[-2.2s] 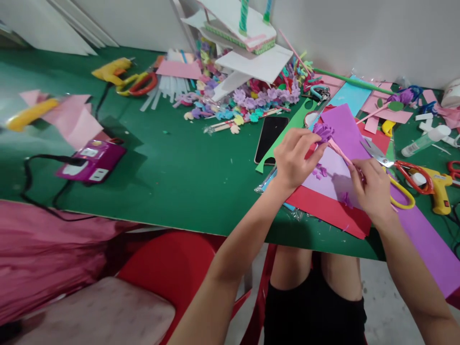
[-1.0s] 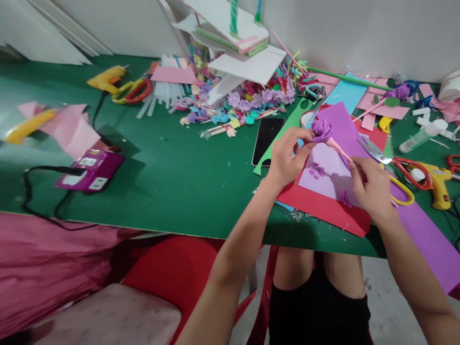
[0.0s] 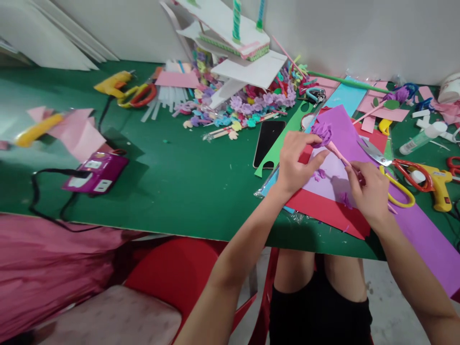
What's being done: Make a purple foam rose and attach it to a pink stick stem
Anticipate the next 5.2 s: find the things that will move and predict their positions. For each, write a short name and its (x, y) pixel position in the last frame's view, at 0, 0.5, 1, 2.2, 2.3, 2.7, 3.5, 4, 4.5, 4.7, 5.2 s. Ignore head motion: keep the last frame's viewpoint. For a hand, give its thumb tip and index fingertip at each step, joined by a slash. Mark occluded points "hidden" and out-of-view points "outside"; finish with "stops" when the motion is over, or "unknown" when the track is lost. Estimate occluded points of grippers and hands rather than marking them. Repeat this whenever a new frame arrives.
purple foam rose on a pink stick stem: (323, 134) (322, 135) (324, 135) (323, 141) (328, 136) (333, 139) (333, 147) (336, 149) (339, 149) (340, 148) (341, 153)
left hand: (329, 151)/(321, 146) (323, 146)/(319, 149) (332, 152)/(322, 150) (323, 155)/(321, 154) (328, 157)/(324, 151) (322, 154)/(323, 153) (325, 166)/(323, 160) (336, 170)/(327, 162) (331, 164)/(327, 166) (330, 162)/(328, 165) (332, 168)/(324, 166)
right hand: (347, 169)/(344, 167) (346, 170)/(345, 168) (349, 171)/(345, 163) (354, 167)/(349, 163) (356, 166)/(351, 164) (360, 170)/(354, 168) (362, 169)/(357, 166) (362, 170)/(358, 168) (364, 169)/(361, 166) (365, 169)/(363, 165) (369, 169)/(365, 167)

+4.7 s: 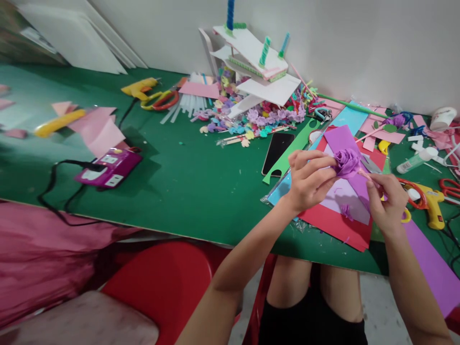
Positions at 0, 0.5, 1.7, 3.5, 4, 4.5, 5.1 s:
purple foam rose on a pink stick stem: (346, 163) (347, 167) (343, 166) (430, 186) (391, 184) (363, 185) (366, 188)
left hand: (338, 174)/(336, 177) (339, 179)/(333, 177) (338, 177)/(336, 182) (335, 176)/(339, 158) (368, 183)/(374, 183) (367, 169)/(369, 174) (363, 178)/(359, 184)
right hand: (367, 183)/(365, 180) (370, 183)/(367, 181) (370, 180)/(367, 177) (379, 186)/(381, 174) (377, 179)/(371, 172) (368, 180)/(359, 178) (378, 184)/(369, 183)

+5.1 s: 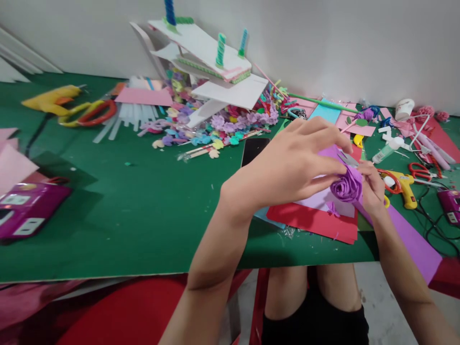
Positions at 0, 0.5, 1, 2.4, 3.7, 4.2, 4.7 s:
purple foam rose on a pink stick stem: (346, 185) (349, 185) (353, 188) (358, 196) (368, 194) (376, 174) (377, 170)
left hand: (342, 177)/(339, 183) (345, 175)/(340, 181) (340, 178)/(339, 182) (350, 186)/(353, 187) (360, 178)/(375, 172) (370, 181)/(369, 182) (363, 171)/(364, 174)
right hand: (357, 178)/(350, 178) (359, 178)/(351, 180) (363, 184)/(355, 186) unknown

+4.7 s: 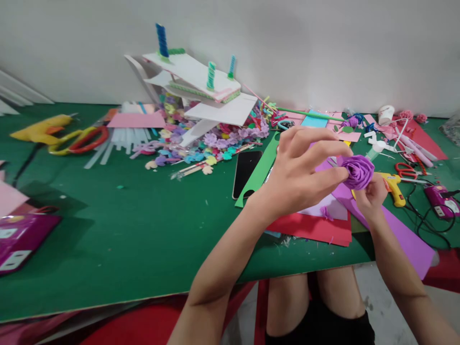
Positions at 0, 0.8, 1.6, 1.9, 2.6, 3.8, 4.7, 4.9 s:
purple foam rose on a pink stick stem: (358, 172) (348, 171) (348, 162) (353, 161) (350, 157) hidden (325, 178) (304, 151)
left hand: (342, 175)/(343, 178) (338, 177)/(338, 176) (339, 171)/(343, 172) (348, 171)/(349, 174) (333, 168)/(342, 167) (362, 225)/(387, 171) (333, 168)/(348, 160) (308, 162)/(312, 157)
right hand: (353, 183)/(353, 182) (349, 182)/(343, 181) (350, 176)/(345, 173) (354, 175)/(349, 171) (354, 175)/(349, 171) unknown

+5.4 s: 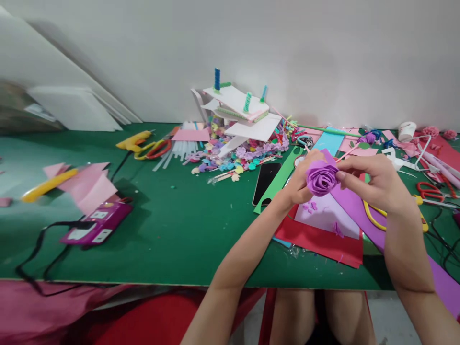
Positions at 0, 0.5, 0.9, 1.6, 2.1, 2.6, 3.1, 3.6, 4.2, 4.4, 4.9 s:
purple foam rose on a pink stick stem: (321, 177) (319, 171) (321, 174) (319, 177) (323, 182) (324, 184) (323, 180) (325, 180) (328, 178) (330, 163) (333, 160)
left hand: (323, 190)/(323, 182) (319, 180)/(316, 177) (325, 182)/(318, 177) (322, 182)/(314, 180) (327, 186)/(319, 183) (326, 188)/(319, 185) (324, 189)/(318, 183) (325, 192)/(321, 182) (328, 181)/(318, 183) (320, 165)/(314, 173) (321, 169)/(321, 165)
right hand: (334, 175)/(329, 182) (342, 162)/(335, 165) (334, 174)/(330, 177) (337, 174)/(333, 182) (333, 183)/(330, 189) (341, 181)/(337, 187) (340, 185)/(335, 191) (337, 184)/(336, 188) (346, 178)/(344, 182) (363, 167)/(358, 167) (356, 158)/(346, 157)

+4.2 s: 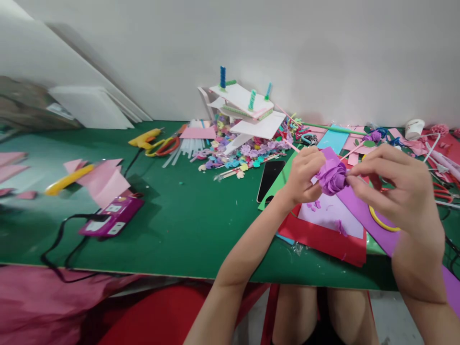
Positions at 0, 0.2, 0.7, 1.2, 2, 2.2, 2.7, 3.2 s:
purple foam rose on a pink stick stem: (332, 176) (334, 161) (338, 158) (329, 128) (325, 127) (333, 130) (320, 121) (323, 140)
left hand: (332, 180)/(322, 181) (324, 163)/(318, 172) (325, 167)/(324, 163) (318, 152)/(320, 142) (312, 147)/(313, 150) (317, 152)/(323, 155) (307, 143)/(300, 123) (310, 148)/(310, 137)
right hand: (351, 176)/(348, 180) (368, 166)/(362, 165) (361, 156)/(351, 155) (377, 145)/(371, 145) (362, 156)/(357, 156) (341, 159)/(340, 159) (386, 147)/(386, 152) (385, 147)/(383, 151)

